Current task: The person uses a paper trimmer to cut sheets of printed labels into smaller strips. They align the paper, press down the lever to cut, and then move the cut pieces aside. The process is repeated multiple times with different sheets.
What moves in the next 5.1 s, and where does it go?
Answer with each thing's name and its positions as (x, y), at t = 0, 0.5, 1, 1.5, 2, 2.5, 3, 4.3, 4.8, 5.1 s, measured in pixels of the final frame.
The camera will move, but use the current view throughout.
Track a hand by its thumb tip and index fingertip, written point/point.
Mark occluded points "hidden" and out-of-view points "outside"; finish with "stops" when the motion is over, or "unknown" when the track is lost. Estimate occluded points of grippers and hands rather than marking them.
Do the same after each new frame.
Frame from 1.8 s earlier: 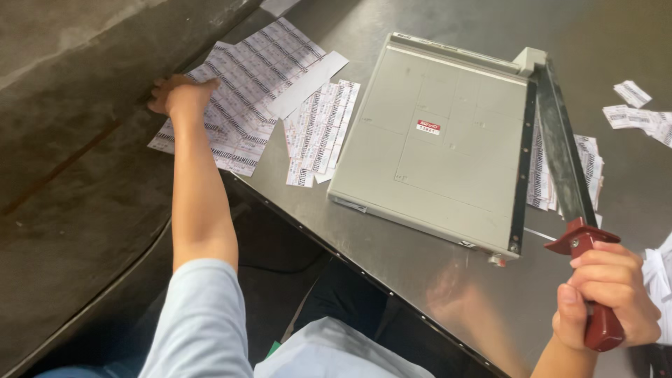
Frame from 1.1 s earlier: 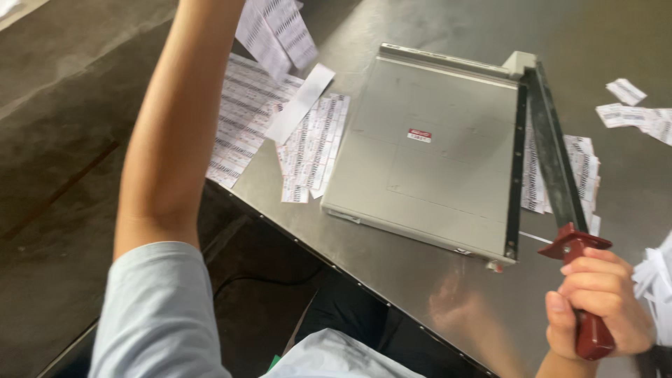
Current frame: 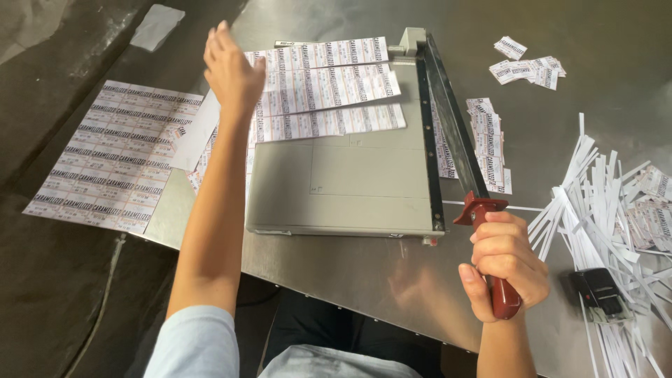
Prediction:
trimmer blade lever with red handle: (471, 176) (468, 176) (508, 105) (501, 119) (495, 130) (494, 128) (492, 132) (467, 187) (494, 143) (496, 112)
printed label sheet: (320, 90) (350, 122) (365, 116) (378, 99) (377, 101) (380, 99) (379, 102) (373, 108) (374, 108) (371, 116)
left hand: (260, 55)/(227, 25) (385, 152)/(374, 110) (411, 118)/(394, 80) (422, 99)/(407, 66) (423, 101)/(407, 68) (426, 110)/(409, 71) (424, 113)/(407, 75) (425, 114)/(407, 75) (418, 104)/(402, 69) (398, 116)/(379, 81)
right hand: (464, 261)/(479, 266) (463, 257)/(478, 260) (568, 149)/(593, 153) (545, 185)/(568, 186) (527, 205)/(544, 203) (530, 194)/(545, 193) (526, 204)/(541, 200) (460, 272)/(476, 276) (537, 220)/(548, 220) (560, 162)/(575, 159)

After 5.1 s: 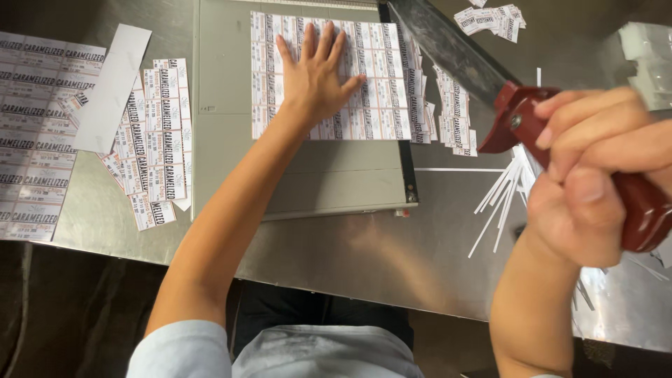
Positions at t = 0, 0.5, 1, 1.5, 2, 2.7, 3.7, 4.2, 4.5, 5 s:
trimmer blade lever with red handle: (499, 100) (472, 134) (471, 137) (459, 153) (443, 168) (495, 117) (456, 149) (440, 166) (433, 170) (486, 127)
printed label sheet: (329, 78) (354, 68) (356, 70) (354, 70) (349, 72) (345, 68) (367, 73) (363, 74) (359, 73) (364, 84)
left hand: (360, 79)/(337, 32) (386, 68)/(363, 24) (386, 67)/(363, 25) (388, 67)/(363, 25) (388, 67)/(363, 23) (360, 55)/(343, 15) (377, 61)/(359, 24) (378, 61)/(361, 23) (378, 58)/(359, 22) (364, 66)/(352, 28)
right hand: (574, 172)/(584, 164) (509, 226)/(519, 218) (506, 234)/(516, 223) (473, 251)/(485, 246) (440, 258)/(454, 260) (549, 203)/(550, 192) (479, 244)/(485, 236) (442, 256)/(452, 255) (423, 254)/(438, 259) (526, 216)/(526, 205)

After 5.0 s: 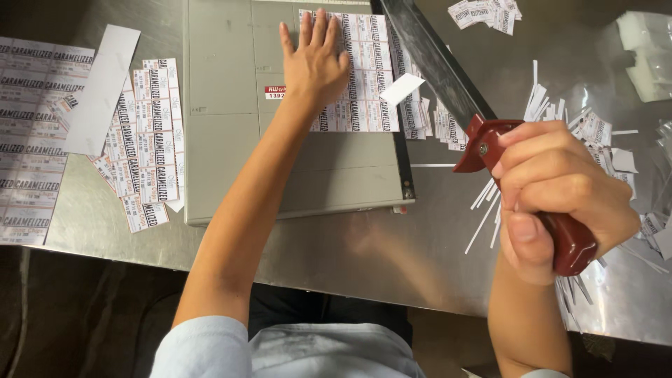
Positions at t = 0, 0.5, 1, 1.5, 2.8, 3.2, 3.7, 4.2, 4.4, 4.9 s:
trimmer blade lever with red handle: (472, 118) (468, 119) (468, 119) (468, 119) (446, 137) (439, 144) (421, 161) (424, 158) (467, 108) (449, 113)
printed label sheet: (349, 71) (374, 83) (366, 85) (369, 82) (369, 61) (367, 60) (358, 59) (352, 60) (357, 64) (374, 64)
small cut label piece: (401, 88) (401, 88) (400, 100) (431, 113) hidden hidden hidden hidden hidden hidden
left hand: (348, 53)/(333, 12) (372, 67)/(357, 26) (365, 67)/(350, 29) (367, 66)/(351, 27) (363, 40)/(344, 3) (362, 39)/(343, 1) (364, 37)/outside (362, 39)/(341, 2) (349, 37)/(334, 2) (354, 44)/(341, 5)
right hand: (513, 214)/(514, 200) (421, 151)/(467, 107) (412, 99)/(420, 91) (433, 105)/(448, 86) (473, 260)/(486, 263) (452, 267)/(465, 271) (419, 266)/(432, 278) (477, 305)/(467, 289) (651, 279)/(611, 244) (534, 256)/(508, 227)

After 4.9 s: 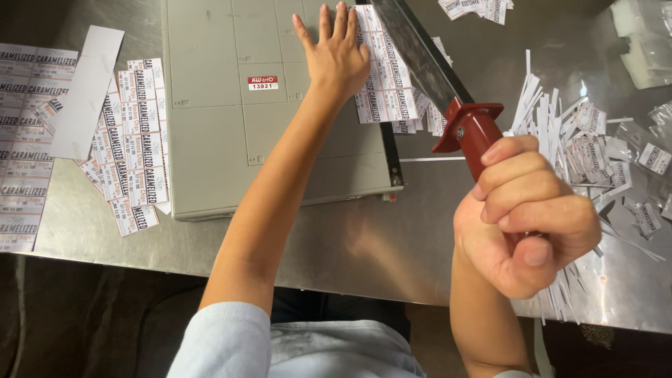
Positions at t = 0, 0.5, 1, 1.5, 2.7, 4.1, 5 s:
trimmer blade lever with red handle: (455, 107) (451, 118) (434, 140) (429, 148) (458, 99) (489, 79) (472, 93)
printed label sheet: (381, 64) (386, 55) (383, 56) (379, 55) outside hidden hidden
printed label sheet: (26, 147) (26, 147) (26, 147) (26, 147) (26, 147) (26, 147) outside
left hand: (361, 44)/(348, 7) (366, 32)/outside (368, 31)/outside (369, 24)/outside (335, 45)/(321, 7) outside outside
right hand: (540, 246)/(515, 219) (505, 258)/(487, 237) (450, 265)/(452, 254) (431, 264)/(445, 264) (495, 240)/(512, 189) (574, 198)/(540, 165) (531, 196)/(533, 188)

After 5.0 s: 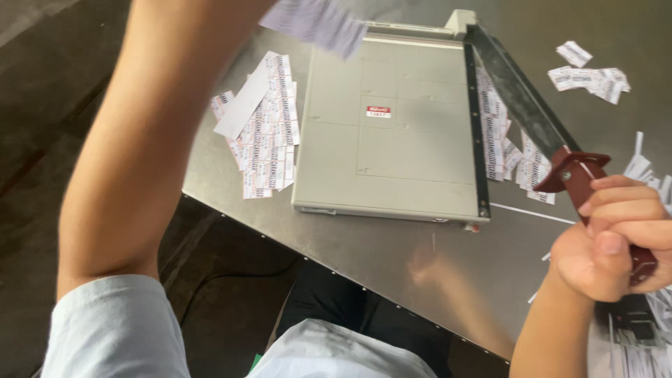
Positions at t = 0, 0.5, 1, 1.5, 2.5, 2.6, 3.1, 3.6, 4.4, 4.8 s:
trimmer blade lever with red handle: (556, 149) (553, 151) (564, 149) (562, 142) (538, 165) (532, 169) (510, 187) (494, 197) (590, 128) (559, 135)
printed label sheet: (315, 21) (388, 62) (380, 90) (416, 104) (416, 101) (416, 101) (411, 101) (407, 98) (407, 113) (430, 106)
left hand: (217, 36)/(209, 16) (320, 13)/outside (401, 117)/(395, 68) (444, 123)/(429, 78) (446, 120)/(428, 77) (446, 121)/(428, 77) (445, 121)/(428, 77) (449, 121)/(429, 76) (437, 125)/(419, 73) (454, 116)/(431, 71)
right hand: (606, 239)/(608, 235) (596, 233)/(601, 233) (607, 238)/(609, 238) (611, 216)/(611, 219) (560, 252)/(568, 252) (548, 256)/(558, 257) (506, 269)/(517, 274) (480, 273)/(494, 285) outside (658, 234)/(630, 223)

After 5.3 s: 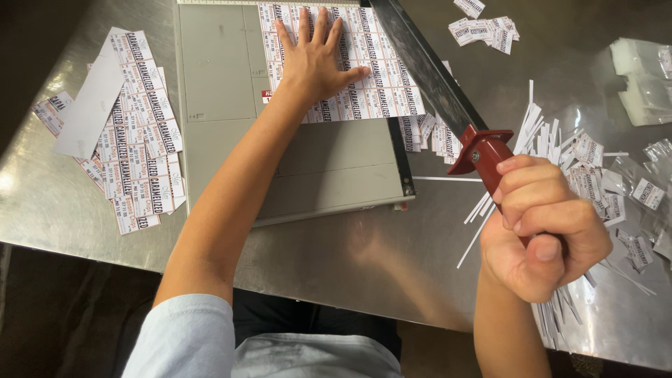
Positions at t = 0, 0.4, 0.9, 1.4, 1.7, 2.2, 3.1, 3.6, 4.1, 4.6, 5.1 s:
trimmer blade lever with red handle: (464, 126) (452, 140) (439, 154) (428, 166) (450, 143) (480, 111) (460, 132) (460, 131) (454, 138) (435, 157) (431, 158)
printed label sheet: (341, 63) (340, 65) (336, 66) (331, 71) (326, 68) (358, 74) (360, 71) (358, 70) (357, 71) (352, 71) (345, 69)
right hand: (551, 243)/(526, 225) (494, 252)/(490, 238) (462, 256)/(464, 249) (429, 258)/(438, 259) (498, 258)/(488, 239) (579, 220)/(542, 203) (512, 244)/(500, 230) (513, 244)/(502, 228) (493, 251)/(488, 237) (445, 254)/(454, 255) (445, 255)/(453, 251)

